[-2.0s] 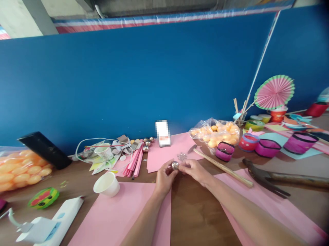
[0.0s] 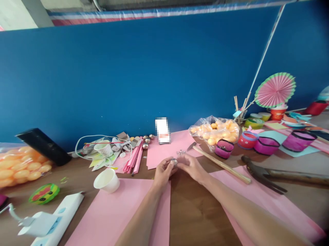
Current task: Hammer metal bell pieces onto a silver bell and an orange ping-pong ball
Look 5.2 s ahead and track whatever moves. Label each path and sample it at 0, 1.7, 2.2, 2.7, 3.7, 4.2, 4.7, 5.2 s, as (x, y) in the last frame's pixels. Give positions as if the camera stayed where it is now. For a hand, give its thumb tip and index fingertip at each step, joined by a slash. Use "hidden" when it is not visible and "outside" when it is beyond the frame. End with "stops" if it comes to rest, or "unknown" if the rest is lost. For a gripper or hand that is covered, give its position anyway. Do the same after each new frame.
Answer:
shiny silver bell: (174, 163) hidden hidden (173, 160) (170, 161) (170, 161) (170, 161) (167, 159)
small hammer with light wooden handle: (220, 163) (216, 157) (214, 158) (206, 150) (197, 173) (196, 173) (196, 171) (195, 175)
right hand: (178, 164)/(176, 159) (222, 166)/(211, 157) (219, 165)/(210, 159) (212, 165)/(208, 166) (210, 192)/(204, 172) (210, 193)/(202, 174) (211, 193)/(204, 173) (210, 194)/(202, 178)

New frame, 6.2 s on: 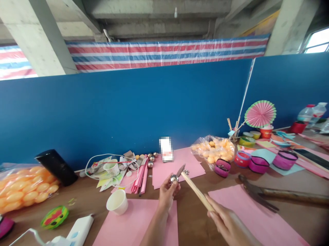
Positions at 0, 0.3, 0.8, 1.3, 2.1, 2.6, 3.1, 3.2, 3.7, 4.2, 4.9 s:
left hand: (176, 182)/(172, 173) (177, 182)/(173, 173) (178, 183)/(174, 173) (175, 181)/(176, 178) (172, 180)/(172, 174) (171, 179)/(172, 175) stops

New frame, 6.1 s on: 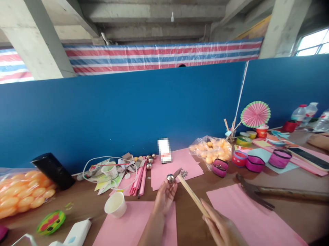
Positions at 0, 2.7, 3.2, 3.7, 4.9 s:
shiny silver bell: (170, 179) (170, 179) (170, 179) (171, 179) (176, 183)
small hammer with light wooden handle: (196, 199) (226, 194) stops

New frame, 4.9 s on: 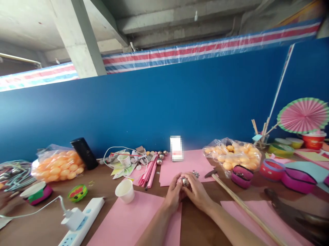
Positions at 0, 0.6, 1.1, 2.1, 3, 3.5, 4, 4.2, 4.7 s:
shiny silver bell: (185, 182) (194, 181) hidden hidden (184, 184) (182, 185) (183, 181) (185, 183) (183, 184)
left hand: (181, 179)/(183, 173) (181, 178)/(185, 177) (182, 179)/(183, 177) (189, 185)/(188, 178) (180, 180)/(185, 176) (186, 182)/(190, 180) (185, 182)/(188, 179) (182, 180)/(189, 180) (188, 184)/(189, 179)
right hand: (185, 186)/(181, 176) (189, 176)/(189, 183) (192, 175)/(190, 171) (190, 173)/(190, 182) (185, 190)/(181, 175) (185, 190)/(179, 179) (187, 187)/(182, 174) (187, 188)/(181, 173) (185, 187)/(181, 176)

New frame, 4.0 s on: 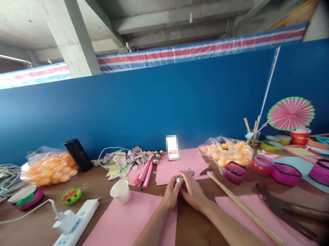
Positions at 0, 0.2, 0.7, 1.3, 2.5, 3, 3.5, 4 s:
shiny silver bell: (179, 179) (180, 181) (179, 182) (182, 186) (181, 186) (177, 185) (170, 172) (145, 152)
left hand: (181, 180)/(184, 177) (178, 179)/(185, 178) (183, 182)/(184, 177) (178, 179)/(186, 179) (179, 179)/(186, 178) (172, 177)/(181, 178) (168, 171)/(168, 163) (145, 154)/(143, 145)
right hand: (183, 185)/(178, 172) (182, 186)/(176, 172) (181, 185)/(176, 175) (181, 189)/(174, 177) (181, 187)/(175, 177) (179, 191)/(174, 178) (181, 186)/(178, 170) (181, 188)/(175, 177)

